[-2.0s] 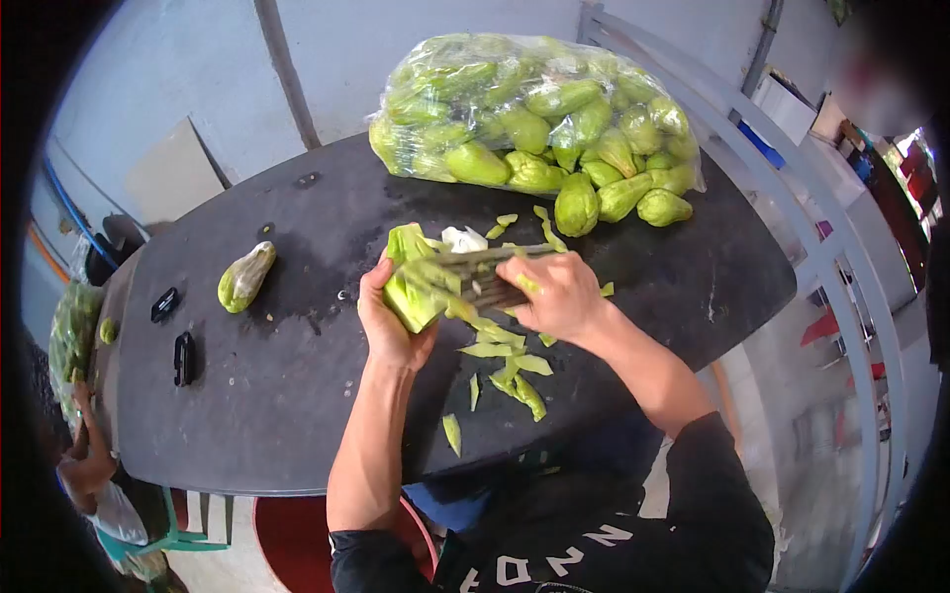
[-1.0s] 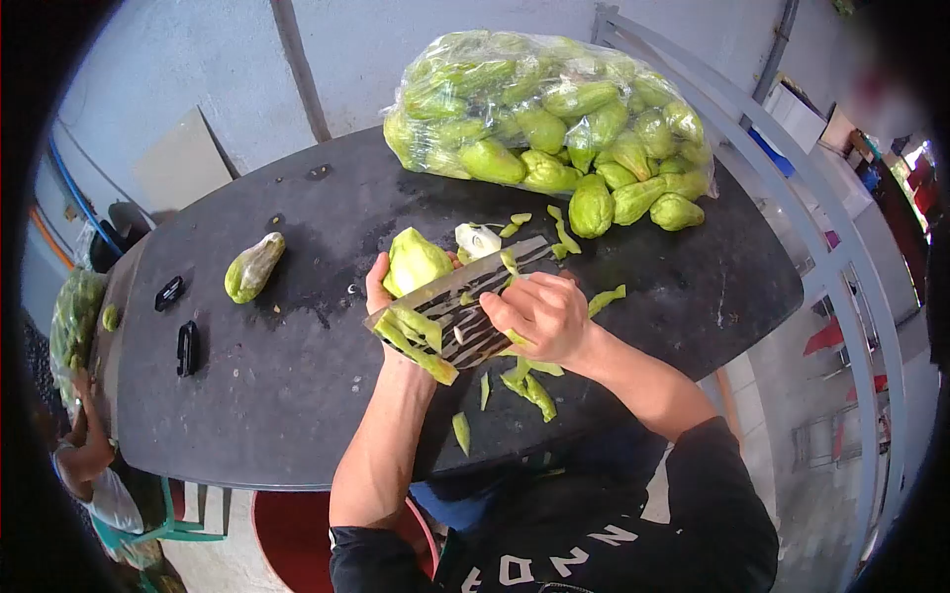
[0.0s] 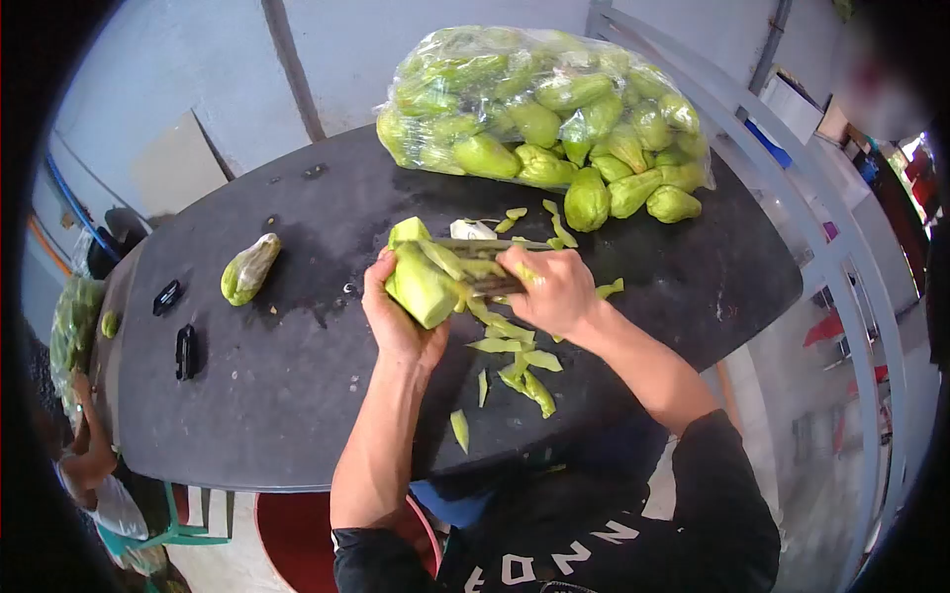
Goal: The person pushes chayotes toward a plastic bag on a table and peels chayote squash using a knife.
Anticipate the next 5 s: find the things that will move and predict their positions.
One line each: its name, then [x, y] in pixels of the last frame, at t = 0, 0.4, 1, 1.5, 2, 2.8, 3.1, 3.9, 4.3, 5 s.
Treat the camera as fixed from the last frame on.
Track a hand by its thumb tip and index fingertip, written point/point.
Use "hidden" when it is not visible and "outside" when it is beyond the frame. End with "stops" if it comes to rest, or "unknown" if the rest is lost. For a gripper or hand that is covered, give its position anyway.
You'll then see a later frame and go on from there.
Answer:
partly peeled green chayote: [420, 276] [431, 274] [409, 266] [399, 263] [404, 275] [407, 275] [405, 269] [408, 271] [414, 271] [417, 270]
broad knife with striped blade: [475, 267] [488, 247] [456, 304] [455, 288] [460, 282] [487, 230] [472, 267] [476, 261] [467, 269] [486, 235]
left hand: [378, 256]/[416, 239] [401, 255]/[421, 235] [376, 252]/[424, 244] [368, 256]/[412, 242] [367, 255]/[416, 239] [369, 255]/[414, 236] [363, 252]/[410, 235] [369, 251]/[405, 239] [378, 252]/[411, 240] [378, 251]/[420, 236]
right hand: [508, 288]/[508, 266] [519, 265]/[519, 246] [495, 308]/[491, 293] [490, 301]/[488, 285] [492, 309]/[494, 277] [524, 259]/[531, 233] [506, 282]/[510, 260] [515, 274]/[513, 263] [505, 294]/[507, 274] [528, 268]/[529, 245]

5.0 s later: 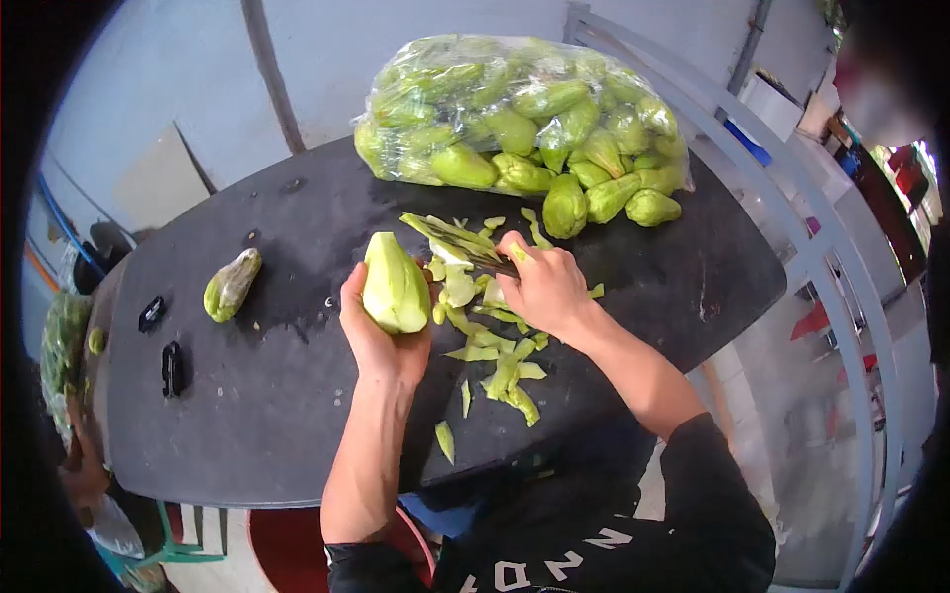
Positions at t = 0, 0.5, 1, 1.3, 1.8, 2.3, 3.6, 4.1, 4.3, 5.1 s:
broad knife with striped blade: [463, 246] [428, 323] [445, 287] [445, 284] [453, 243] [432, 315] [428, 322] [450, 281] [428, 319] [438, 305]
left hand: [356, 266]/[397, 249] [349, 270]/[399, 256] [337, 272]/[380, 248] [346, 273]/[388, 252] [352, 263]/[400, 241] [336, 266]/[395, 258] [339, 268]/[398, 265] [326, 278]/[374, 257] [339, 272]/[393, 260] [346, 273]/[387, 252]
right hand: [506, 277]/[506, 255] [467, 329]/[458, 312] [484, 310]/[483, 290] [483, 306]/[486, 284] [498, 273]/[502, 255] [469, 322]/[462, 306] [470, 326]/[466, 313] [486, 295]/[487, 283] [475, 326]/[472, 312] [479, 320]/[484, 299]

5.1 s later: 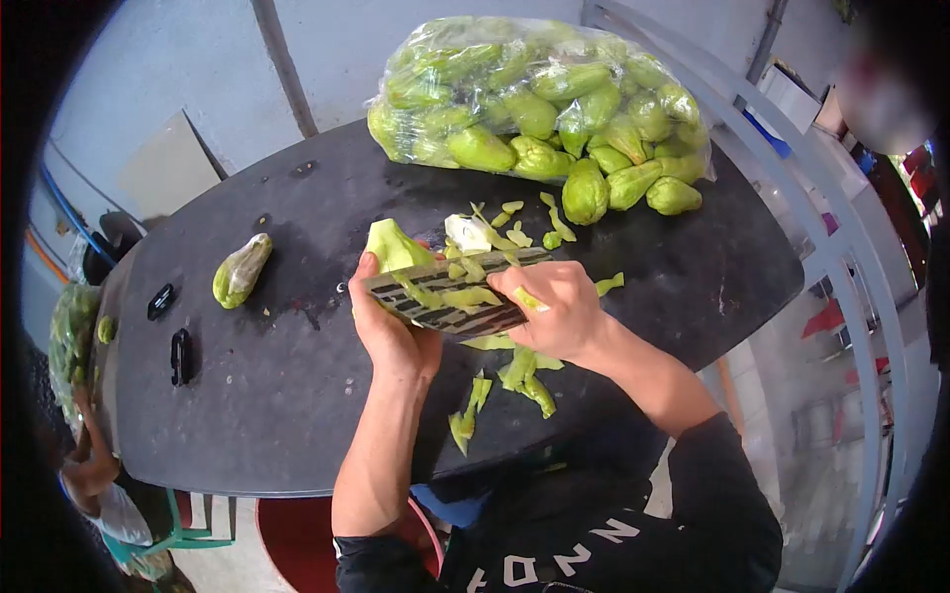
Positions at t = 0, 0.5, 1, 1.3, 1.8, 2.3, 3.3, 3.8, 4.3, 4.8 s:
partly peeled green chayote: [398, 261] [405, 271] [420, 274] [393, 270] [394, 272] [396, 272] [391, 269] [383, 272] [394, 272] [418, 283]
broad knife with striped blade: [454, 294] [457, 280] [487, 237] [468, 258] [444, 311] [442, 310] [451, 303] [461, 281] [460, 288] [481, 239]
left hand: [358, 259]/[401, 237] [365, 256]/[413, 235] [387, 257]/[421, 224] [341, 252]/[393, 233] [353, 264]/[415, 246] [360, 265]/[414, 246] [350, 258]/[387, 225] [343, 253]/[383, 222] [354, 248]/[397, 222] [375, 247]/[428, 233]
right hand: [497, 309]/[503, 288] [501, 300]/[506, 276] [523, 260]/[527, 243] [510, 278]/[508, 255] [486, 310]/[483, 300] [486, 309]/[481, 299] [496, 319]/[494, 292] [507, 299]/[509, 284] [507, 304]/[506, 285] [522, 262]/[523, 244]

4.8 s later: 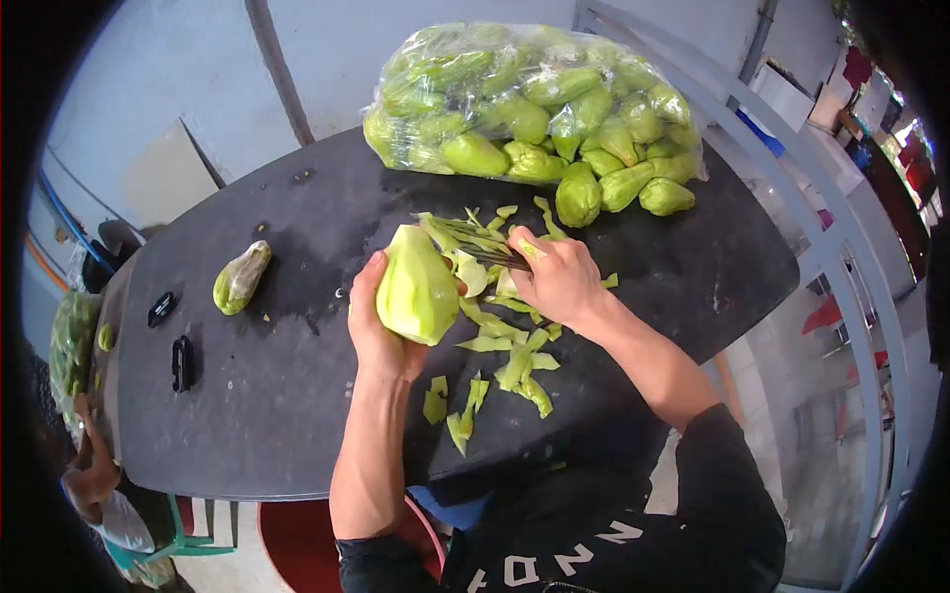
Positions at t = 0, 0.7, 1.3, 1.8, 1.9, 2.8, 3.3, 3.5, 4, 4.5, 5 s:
partly peeled green chayote: [414, 286] [391, 271] [376, 272] [387, 273] [401, 277] [387, 271] [395, 274] [395, 275] [404, 277] [409, 279] [399, 276]
broad knife with striped blade: [475, 243] [442, 310] [459, 280] [456, 276] [461, 256] [468, 256] [457, 283] [465, 270] [463, 268] [473, 241] [483, 226]
left hand: [372, 251]/[423, 237] [354, 260]/[407, 247] [340, 261]/[380, 233] [353, 257]/[394, 233] [362, 260]/[402, 236] [347, 259]/[380, 236] [360, 257]/[406, 239] [359, 258]/[397, 235] [370, 263]/[405, 233] [373, 263]/[415, 234] [373, 255]/[398, 243]
right hand: [516, 264]/[517, 247] [485, 309]/[468, 295] [502, 297]/[496, 280] [503, 296]/[499, 274] [509, 287]/[505, 262] [508, 277]/[507, 252] [494, 303]/[487, 284] [502, 285]/[503, 267] [510, 286]/[507, 264] [513, 266]/[517, 247] [516, 257]/[520, 229]

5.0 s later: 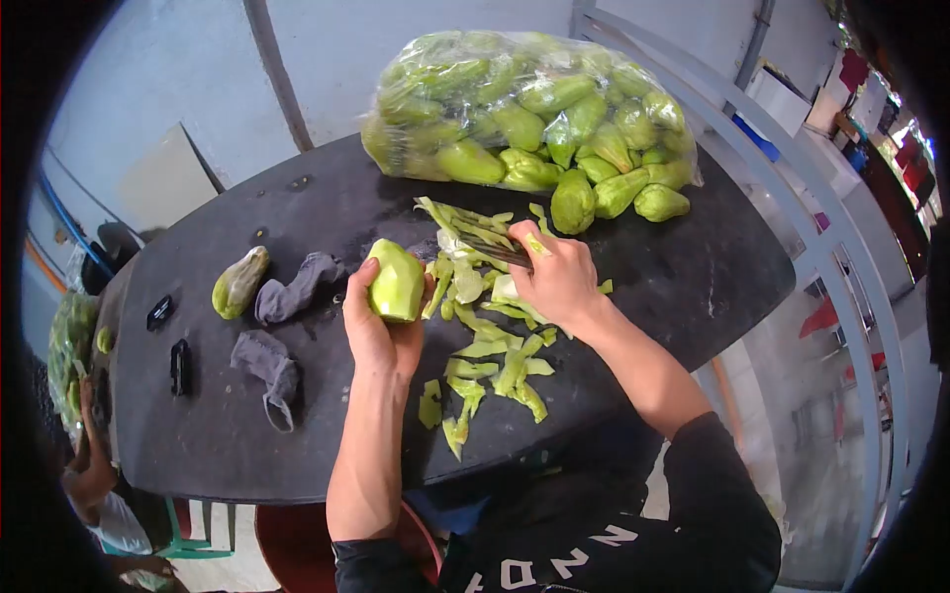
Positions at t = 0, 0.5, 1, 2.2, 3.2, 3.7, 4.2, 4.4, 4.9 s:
partly peeled green chayote: [395, 282] [396, 280] [444, 296] [393, 290] [395, 278] [398, 282] [409, 296] [403, 286] [390, 275]
broad knife with striped blade: [478, 233] [488, 224] [490, 219] [457, 282] [440, 305] [448, 300] [458, 261] [466, 246] [444, 297]
left hand: [369, 261]/[394, 249] [379, 260]/[389, 246] [444, 313]/[449, 234] [372, 263]/[397, 248] [369, 267]/[403, 243] [373, 264]/[405, 242] [379, 271]/[418, 245] [376, 261]/[411, 245] [359, 263]/[400, 242]
right hand: [510, 264]/[514, 236] [529, 256]/[531, 231] [530, 250]/[532, 231] [495, 297]/[489, 283] [485, 327]/[477, 309] [482, 315]/[476, 299] [495, 283]/[496, 262] [508, 280]/[507, 253] [487, 314]/[477, 303]

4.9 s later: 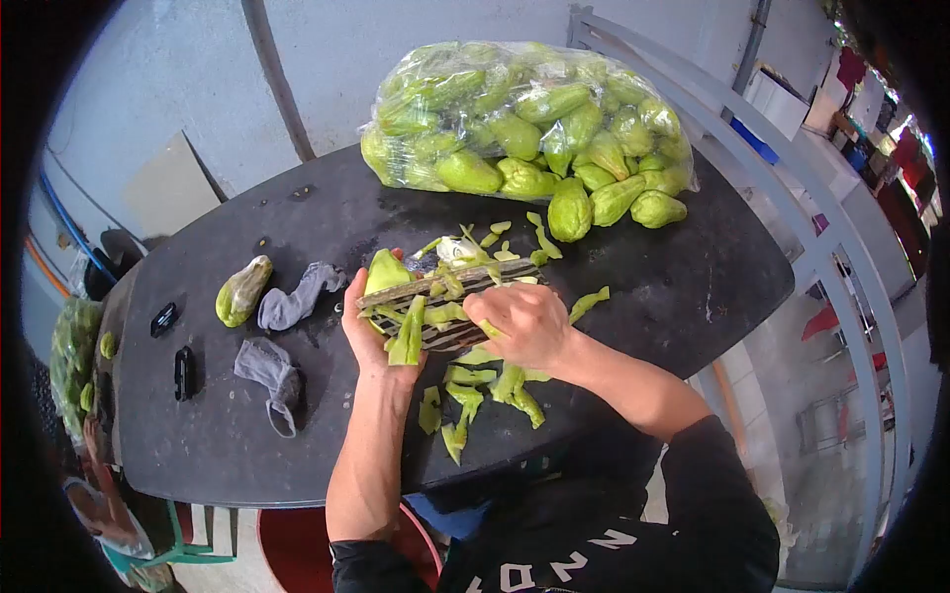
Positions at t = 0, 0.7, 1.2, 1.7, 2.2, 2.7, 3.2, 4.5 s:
broad knife with striped blade: [441, 305] [447, 289] [450, 277] [432, 324] [442, 293] [438, 312] [452, 266] [413, 321]
left hand: [359, 273]/[398, 252] [365, 271]/[401, 247] [350, 267]/[392, 250] [355, 277]/[401, 259] [352, 275]/[388, 253] [361, 273]/[404, 247] [363, 276]/[410, 254] [343, 273]/[377, 270]
right hand: [484, 322]/[473, 311] [482, 310]/[480, 290] [489, 303]/[487, 275] [468, 335]/[467, 327] [482, 312]/[481, 296] [482, 327]/[476, 311] [493, 293]/[492, 270] [443, 347]/[453, 327]

